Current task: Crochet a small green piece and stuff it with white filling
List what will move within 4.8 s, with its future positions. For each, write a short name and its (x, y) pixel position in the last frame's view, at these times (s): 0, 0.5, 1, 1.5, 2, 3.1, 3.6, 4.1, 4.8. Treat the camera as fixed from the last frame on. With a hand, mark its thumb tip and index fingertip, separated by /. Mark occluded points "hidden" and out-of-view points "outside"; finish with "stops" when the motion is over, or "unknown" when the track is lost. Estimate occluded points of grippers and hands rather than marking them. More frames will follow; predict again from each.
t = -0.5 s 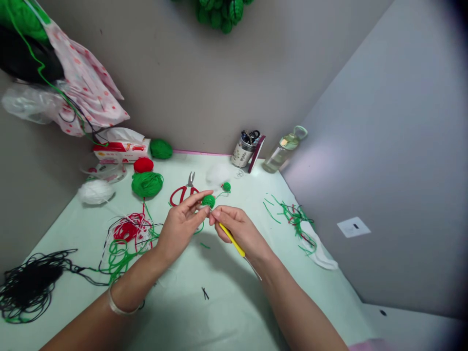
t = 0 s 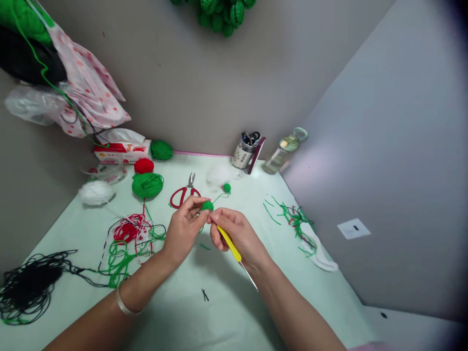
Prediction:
small green crochet piece with yarn tail: (208, 207) (209, 208) (198, 197) (202, 199) (209, 205) (208, 205) (206, 202) (204, 200) (212, 210)
yellow-handled crochet hook: (230, 245) (222, 264) hidden hidden hidden hidden (246, 227) hidden hidden
left hand: (211, 210)/(208, 204) (209, 214)/(215, 203) (200, 198)/(202, 190) (207, 201)/(203, 191) (213, 208)/(209, 200) (211, 206)/(209, 200) (208, 202)/(207, 195) (207, 200)/(200, 192) (217, 213)/(208, 214)
right hand: (210, 210)/(210, 223) (203, 223)/(208, 239) (233, 214)/(226, 220) (217, 208)/(218, 225) (213, 212)/(217, 223) (213, 211)/(212, 224) (204, 216)/(203, 225) (212, 218)/(207, 223) (213, 214)/(210, 208)

